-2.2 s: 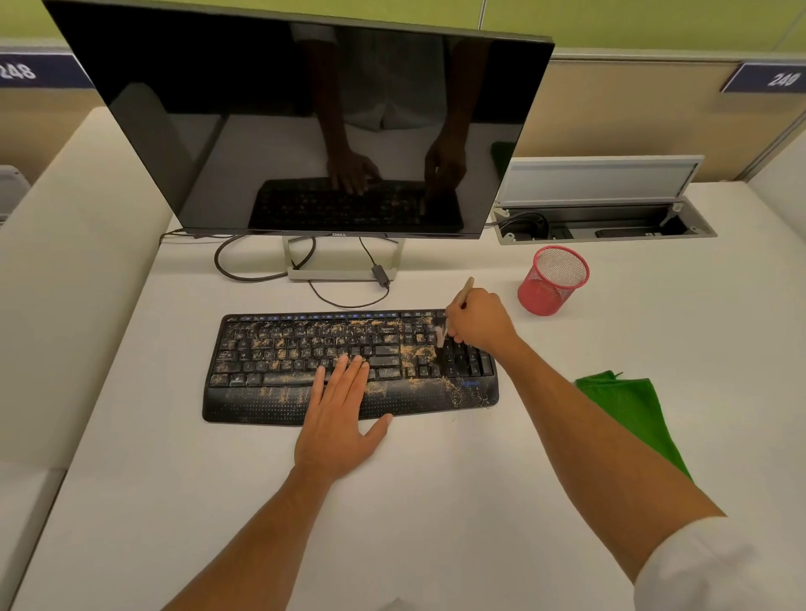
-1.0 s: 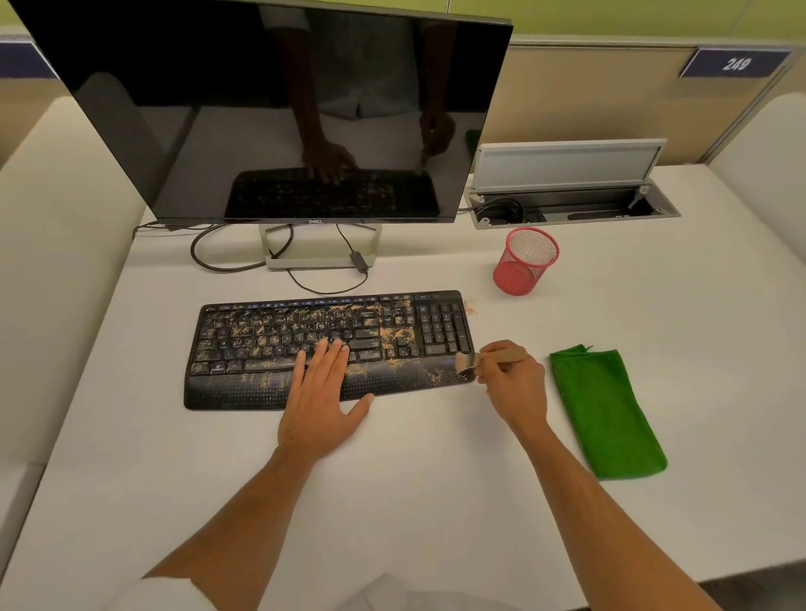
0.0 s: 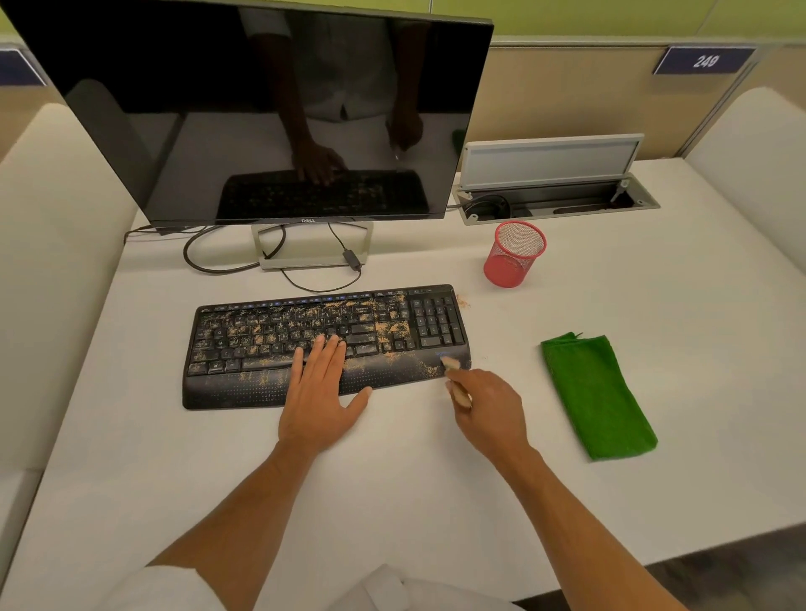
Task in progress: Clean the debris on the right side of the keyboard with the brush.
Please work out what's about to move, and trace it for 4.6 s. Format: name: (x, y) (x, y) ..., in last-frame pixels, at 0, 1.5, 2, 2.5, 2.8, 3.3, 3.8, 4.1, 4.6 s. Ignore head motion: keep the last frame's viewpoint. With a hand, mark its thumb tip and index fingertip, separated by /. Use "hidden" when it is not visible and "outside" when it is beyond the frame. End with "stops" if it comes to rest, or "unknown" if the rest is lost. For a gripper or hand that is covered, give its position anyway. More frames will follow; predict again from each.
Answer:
small wooden-handled brush: (457, 384) (424, 390) (452, 367) (467, 359) (468, 355) (464, 354) (422, 365) (471, 355) (467, 363)
right hand: (456, 389)/(448, 375) (420, 392)/(416, 379) (454, 374)/(449, 362) (463, 349)/(457, 351) (462, 349)/(453, 347) (460, 351)/(450, 343) (421, 364)/(405, 364) (465, 353)/(453, 345) (470, 355)/(453, 359)

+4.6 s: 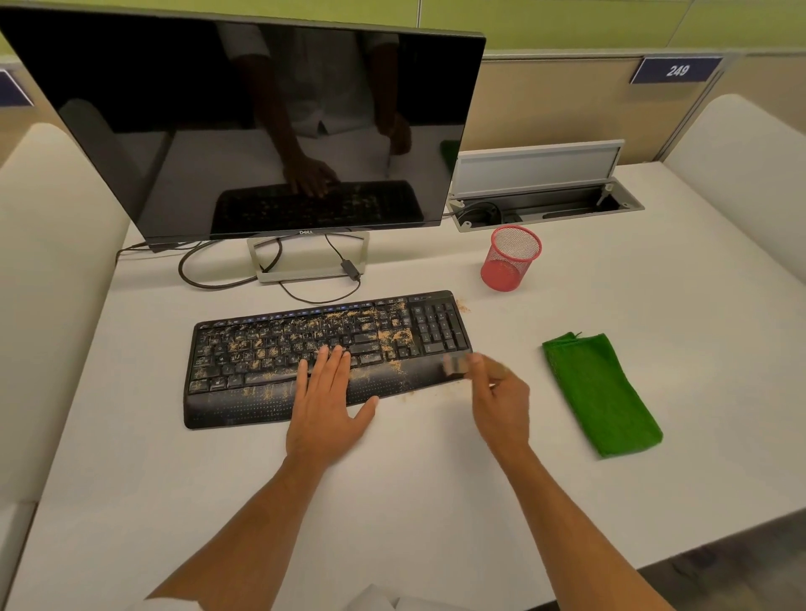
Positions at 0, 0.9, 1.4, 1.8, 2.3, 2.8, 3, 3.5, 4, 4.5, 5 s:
small wooden-handled brush: (474, 367) (496, 325) (472, 274) (435, 290) (481, 274) (435, 279) (464, 279) (479, 282) (492, 325) (497, 329) (475, 301)
right hand: (477, 358)/(459, 363) (500, 318)/(487, 325) (479, 270)/(467, 277) (451, 277)/(439, 287) (489, 263)/(477, 272) (447, 264)/(434, 280) (479, 265)/(468, 277) (489, 272)/(477, 282) (499, 318)/(491, 326) (505, 323)/(493, 332) (481, 290)/(475, 306)

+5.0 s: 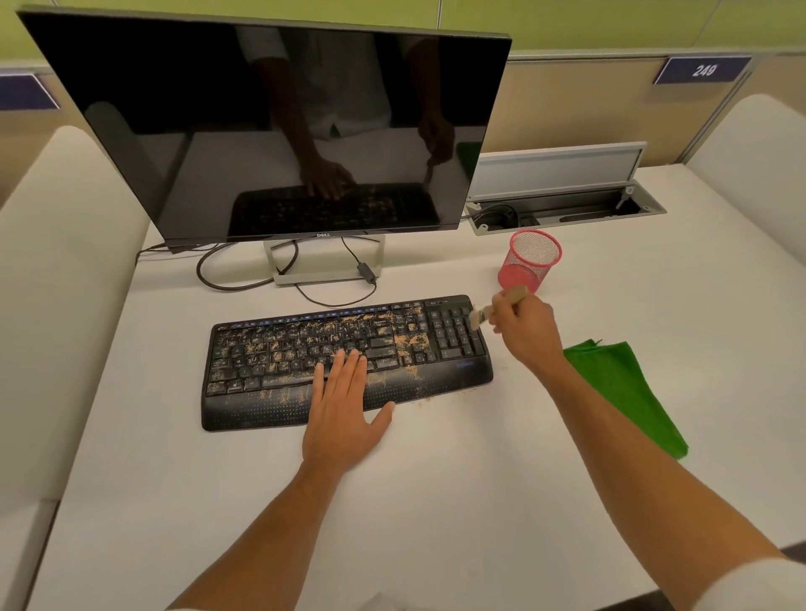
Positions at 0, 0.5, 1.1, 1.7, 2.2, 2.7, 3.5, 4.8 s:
small wooden-handled brush: (495, 307) (478, 307) (469, 283) (476, 338) (451, 295) (451, 312) (467, 332) (454, 314)
right hand: (501, 296)/(495, 312) (482, 294)/(483, 315) (473, 271)/(468, 290) (475, 318)/(480, 342) (454, 285)/(457, 309) (449, 288)/(452, 319) (463, 317)/(472, 337) (459, 284)/(457, 322)

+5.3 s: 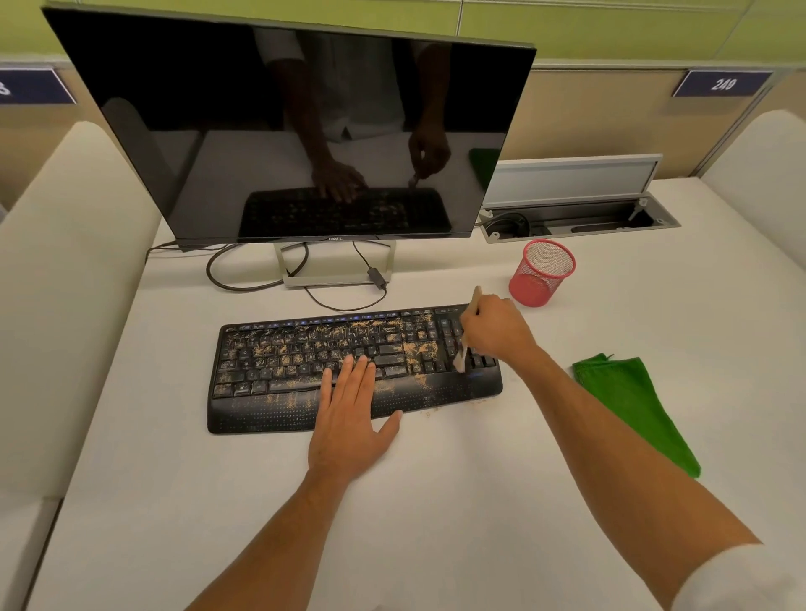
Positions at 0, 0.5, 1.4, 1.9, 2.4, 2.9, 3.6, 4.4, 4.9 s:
small wooden-handled brush: (467, 330) (460, 298) (487, 312) (482, 304) (476, 319) (474, 345) (488, 335) (458, 327) (476, 317)
right hand: (469, 300)/(472, 328) (472, 275)/(463, 310) (500, 292)/(494, 327) (493, 284)/(485, 313) (482, 291)/(476, 328) (475, 327)/(479, 348) (487, 327)/(488, 335) (458, 324)/(462, 335) (475, 313)/(475, 323)

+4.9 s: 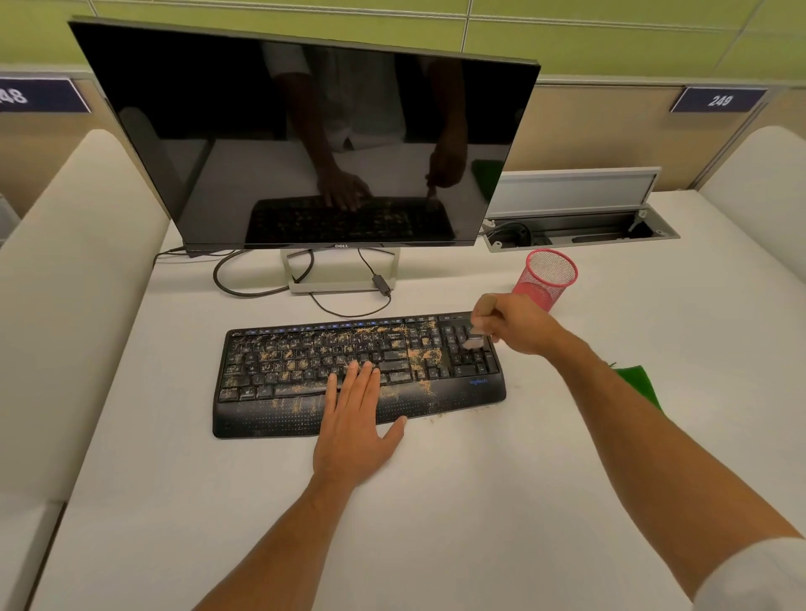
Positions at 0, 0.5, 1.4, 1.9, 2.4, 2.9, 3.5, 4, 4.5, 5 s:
small wooden-handled brush: (480, 324) (495, 322) (469, 321) (462, 315) (462, 305) (488, 291) (457, 306) (409, 312) (366, 316) (438, 297)
right hand: (479, 320)/(479, 329) (490, 318)/(488, 325) (470, 316)/(469, 324) (467, 311)/(466, 320) (462, 300)/(463, 310) (487, 277)/(488, 294) (455, 298)/(458, 305) (410, 304)/(413, 312) (371, 308)/(373, 314) (443, 290)/(440, 293)

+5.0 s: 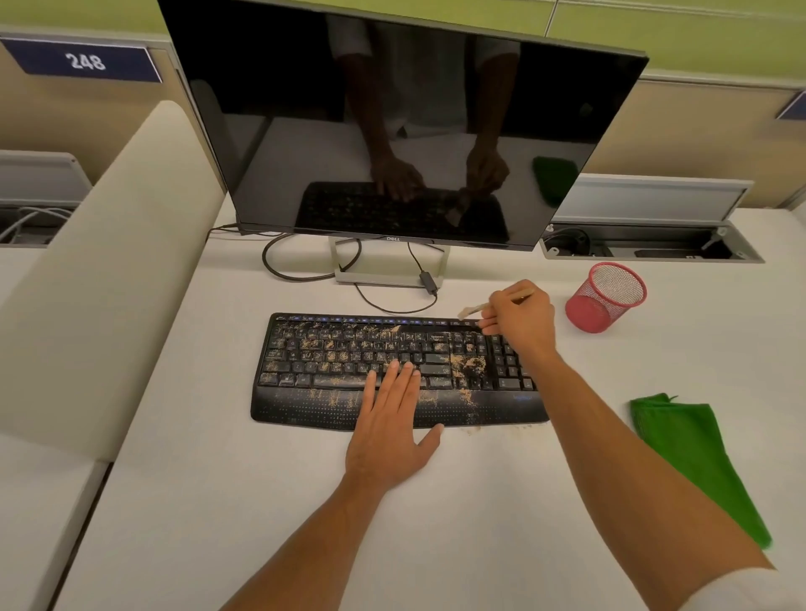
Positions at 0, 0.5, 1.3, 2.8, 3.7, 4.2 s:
small wooden-handled brush: (491, 304) (477, 315) (473, 301) (481, 366) (483, 347) (477, 358)
right hand: (497, 297)/(493, 300) (485, 305)/(478, 312) (479, 297)/(470, 301) (485, 361)/(475, 371) (482, 337)/(484, 351) (470, 352)/(473, 365)

